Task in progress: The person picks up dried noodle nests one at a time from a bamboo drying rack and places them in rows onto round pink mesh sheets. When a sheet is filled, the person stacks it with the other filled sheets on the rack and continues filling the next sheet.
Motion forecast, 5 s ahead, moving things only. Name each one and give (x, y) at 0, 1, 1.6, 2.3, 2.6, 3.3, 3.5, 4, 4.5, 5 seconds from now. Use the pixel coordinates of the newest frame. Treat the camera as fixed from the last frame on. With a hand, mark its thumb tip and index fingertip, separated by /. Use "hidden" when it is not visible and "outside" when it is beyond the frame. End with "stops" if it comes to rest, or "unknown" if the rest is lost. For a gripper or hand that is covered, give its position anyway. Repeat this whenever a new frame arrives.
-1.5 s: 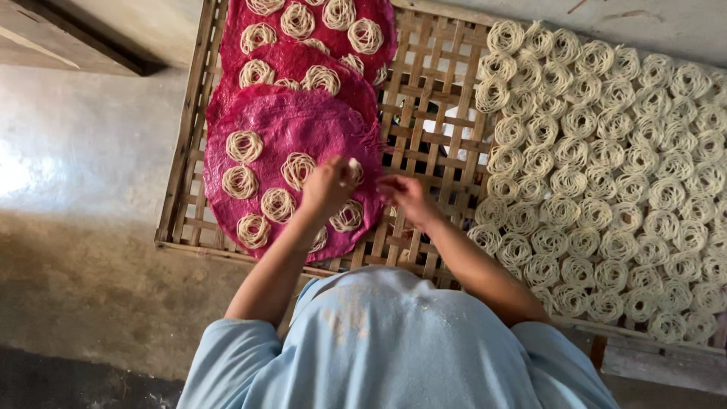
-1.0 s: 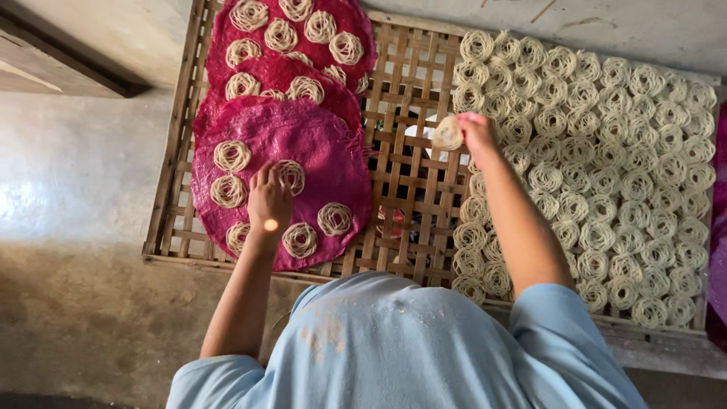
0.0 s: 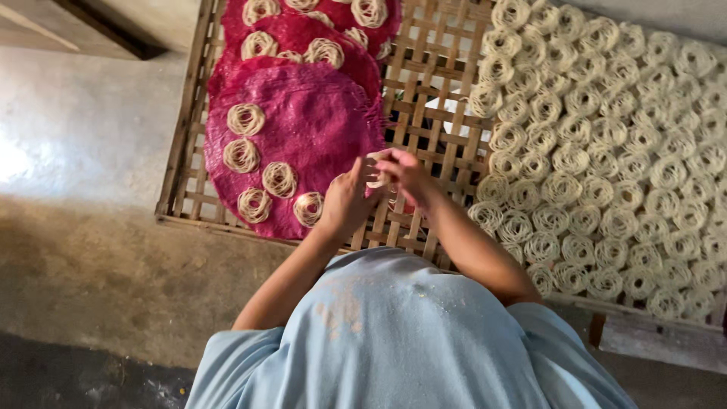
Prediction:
dried noodle nest: (378, 168) (478, 127) stops
dried noodle nest: (361, 192) (388, 196) (473, 151) stops
dried noodle nest: (309, 209) (309, 209) (316, 209) (448, 183) (466, 179) stops
dried noodle nest: (279, 180) (279, 180) (279, 180) (285, 178) (282, 176) (367, 211) (409, 212) (449, 209) stops
dried noodle nest: (254, 204) (254, 204) (254, 204) (254, 204) (254, 204) (254, 204) (254, 204) (256, 204) (413, 235) (401, 218)
left hand: (378, 188)/(366, 164) (388, 210)/(372, 185) (310, 207)/(307, 194) (300, 183)/(285, 160) (280, 171)/(263, 157) (355, 230)/(357, 217) (327, 218)/(321, 199) (252, 193)/(240, 196) (396, 252)/(402, 235) (383, 212)/(385, 199)
right hand: (383, 158)/(376, 157) (395, 189)/(390, 190) (478, 153)/(486, 139) (454, 184)/(457, 185) (467, 177)/(483, 161) (373, 208)/(362, 205) (415, 209)/(407, 204) (463, 210)/(464, 194) (435, 234)/(420, 233) (420, 229)/(420, 221)

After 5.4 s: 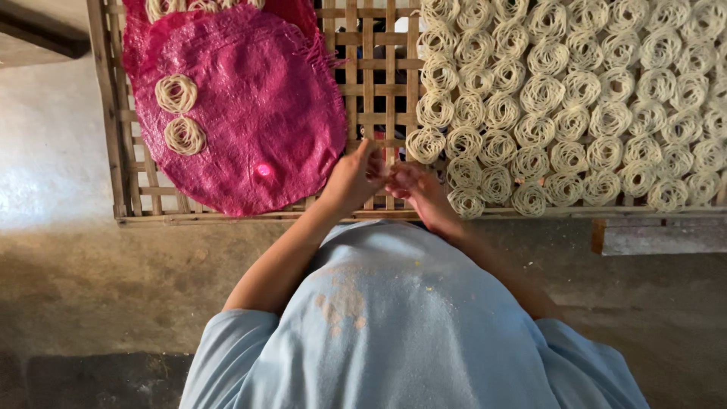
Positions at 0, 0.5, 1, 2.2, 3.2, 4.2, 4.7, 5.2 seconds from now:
magenta round mesh sheet: (239, 111) (239, 111) (239, 111) (239, 111) (239, 111) (259, 120) (243, 117) (272, 117)
dried noodle nest: (385, 173) (421, 179) (429, 177) stops
dried noodle nest: (184, 135) (184, 135) (184, 135) (449, 187) (432, 200) stops
dried noodle nest: (176, 93) (176, 93) (176, 93) (176, 93) (176, 93) (248, 84) outside outside
left hand: (386, 172)/(377, 154) (357, 162)/(359, 147) (238, 144)/(232, 129) (354, 158)/(359, 148) (172, 135)/(158, 119) (191, 105)/(189, 93) (134, 101)/(135, 93) (232, 103)/(237, 83)
right hand: (400, 179)/(393, 173) (434, 180)/(437, 174) (441, 173)/(444, 168) (448, 192)/(446, 193) (444, 146)/(452, 140) (260, 72)/(256, 72) outside outside

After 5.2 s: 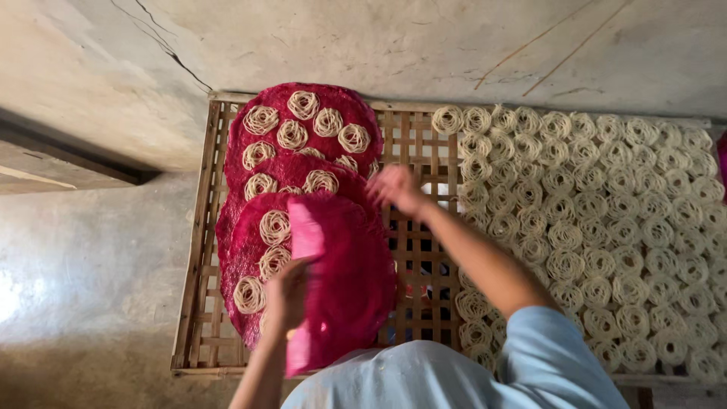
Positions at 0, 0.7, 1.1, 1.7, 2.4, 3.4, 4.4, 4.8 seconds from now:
magenta round mesh sheet: (335, 278) (550, 261) (592, 242) stops
dried noodle nest: hidden (315, 233) (319, 231) (402, 202) (443, 143) stops
dried noodle nest: (275, 226) (275, 226) (275, 226) (275, 226) (282, 229) (446, 166) stops
dried noodle nest: hidden (350, 256) (350, 256) (350, 256) (350, 256) (350, 256) (444, 194) (443, 195)
left hand: (308, 271)/(315, 255) (303, 257)/(303, 245) (312, 224)/(306, 216) (341, 250)/(323, 230) (274, 226)/(267, 225) (345, 261)/(338, 245) (294, 273)/(283, 249) (291, 262)/(283, 255)
right hand: (383, 173)/(376, 180) (623, 262)/(617, 248) unknown

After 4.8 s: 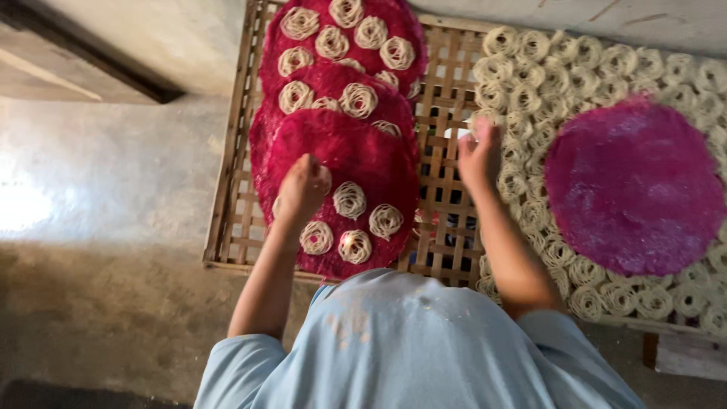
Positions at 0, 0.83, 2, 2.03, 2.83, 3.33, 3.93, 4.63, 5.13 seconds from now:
crimson round mesh sheet: (338, 193) (345, 193) (330, 192) (330, 191) (339, 193) (353, 196) (328, 190) (367, 207) (383, 240)
dried noodle nest: (319, 178) (478, 152) (471, 160) (472, 159) (481, 150) stops
dried noodle nest: (281, 208) (281, 208) (281, 208) (281, 208) (288, 203) (380, 196) (476, 174) stops
dried noodle nest: (316, 237) (316, 237) (316, 237) (316, 237) (316, 237) (316, 237) (316, 237) (365, 231) (396, 232)
left hand: (321, 176)/(313, 168) (279, 207)/(262, 193) (256, 205)/(257, 206) (256, 206)/(257, 205) (266, 204)/(267, 200) (316, 198)/(320, 196) (273, 217)/(271, 210) (336, 221)/(339, 215) (329, 233)/(335, 225)
right hand: (462, 135)/(476, 118) (484, 151)/(487, 131) (481, 155)/(486, 157) (485, 153)/(489, 153) (486, 150)/(508, 127) (406, 192)/(400, 185) (485, 176)/(494, 165) (421, 222)/(410, 216) (413, 226)/(402, 219)

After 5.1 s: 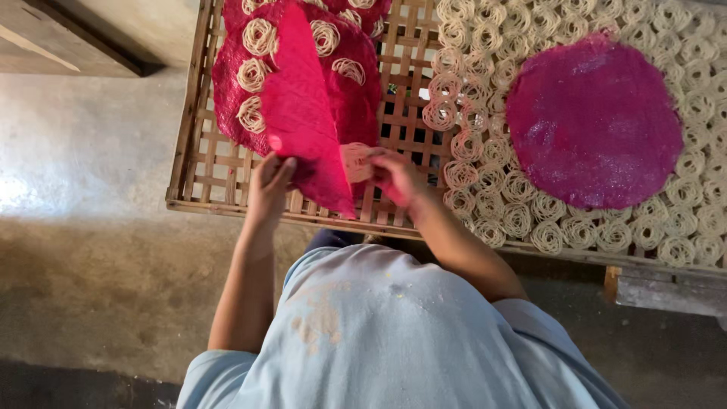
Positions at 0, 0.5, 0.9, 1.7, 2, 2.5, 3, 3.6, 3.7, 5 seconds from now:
crimson round mesh sheet: (318, 119) (281, 110) (281, 110) (281, 110) (281, 110) (281, 110) (281, 110) (281, 110) (281, 110) (308, 107)
dried noodle nest: (357, 161) (436, 140) (440, 141) (440, 141) (440, 141) (440, 141) (440, 141) (440, 141) (440, 141) hidden
dried noodle nest: (305, 179) (305, 179) (341, 179) (416, 179) (431, 169) (435, 170) (435, 170) (435, 170) (435, 170) hidden
dried noodle nest: (341, 161) (341, 161) (341, 161) (341, 161) (341, 161) (327, 194) (334, 202) (440, 212) (440, 207) (430, 189)
left hand: (289, 161)/(295, 155) (288, 167)/(282, 148) (331, 158)/(335, 149) (301, 167)/(297, 146) (287, 159)/(284, 141) (321, 189)/(317, 179) (338, 201)/(334, 189) (311, 182)/(308, 170) (302, 178)/(298, 163) (295, 144)/(325, 134)
right hand: (375, 157)/(365, 152) (442, 136)/(447, 129) (437, 145)/(461, 118) (425, 181)/(422, 177) (438, 172)/(444, 165) (393, 183)/(398, 167) (362, 213)/(356, 211) (443, 214)/(441, 209) (447, 206)/(445, 201) (363, 162)/(360, 158)

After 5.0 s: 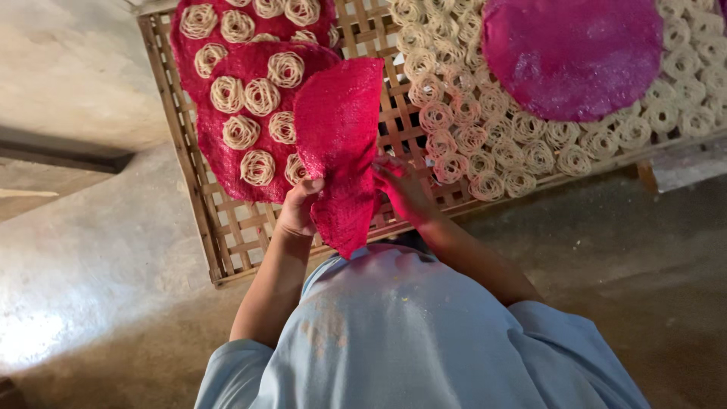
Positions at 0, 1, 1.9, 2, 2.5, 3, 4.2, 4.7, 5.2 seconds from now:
magenta round mesh sheet: (571, 40) (571, 40) (607, 30) (614, 27) (696, 6) outside hidden hidden hidden
crimson round mesh sheet: (341, 153) (278, 123) (292, 122) (317, 94) (571, 8) outside hidden hidden hidden
crimson round mesh sheet: (267, 123) (267, 123) (267, 123) (267, 123) (267, 123) (267, 123) (267, 123) (292, 131) (296, 142)
dried noodle nest: hidden (469, 197) (455, 195) (455, 195) (455, 195) hidden hidden hidden hidden
dried noodle nest: (330, 101) (330, 101) (330, 101) (330, 101) (330, 101) (330, 101) (317, 93) (321, 90) outside
left hand: (316, 183)/(335, 160) (216, 144)/(233, 119) (223, 150)/(231, 115) (261, 133)/(257, 96) (562, 2)/outside (586, 61)/(576, 35) (250, 177)/(235, 169) (209, 93)/(188, 83) (192, 72)/(184, 76)
right hand: (377, 169)/(371, 166) (473, 196)/(476, 190) (605, 107)/(622, 105) (632, 83)/(651, 82) (648, 32)/(655, 33) outside (322, 105)/(325, 94) (330, 90)/(332, 90) outside

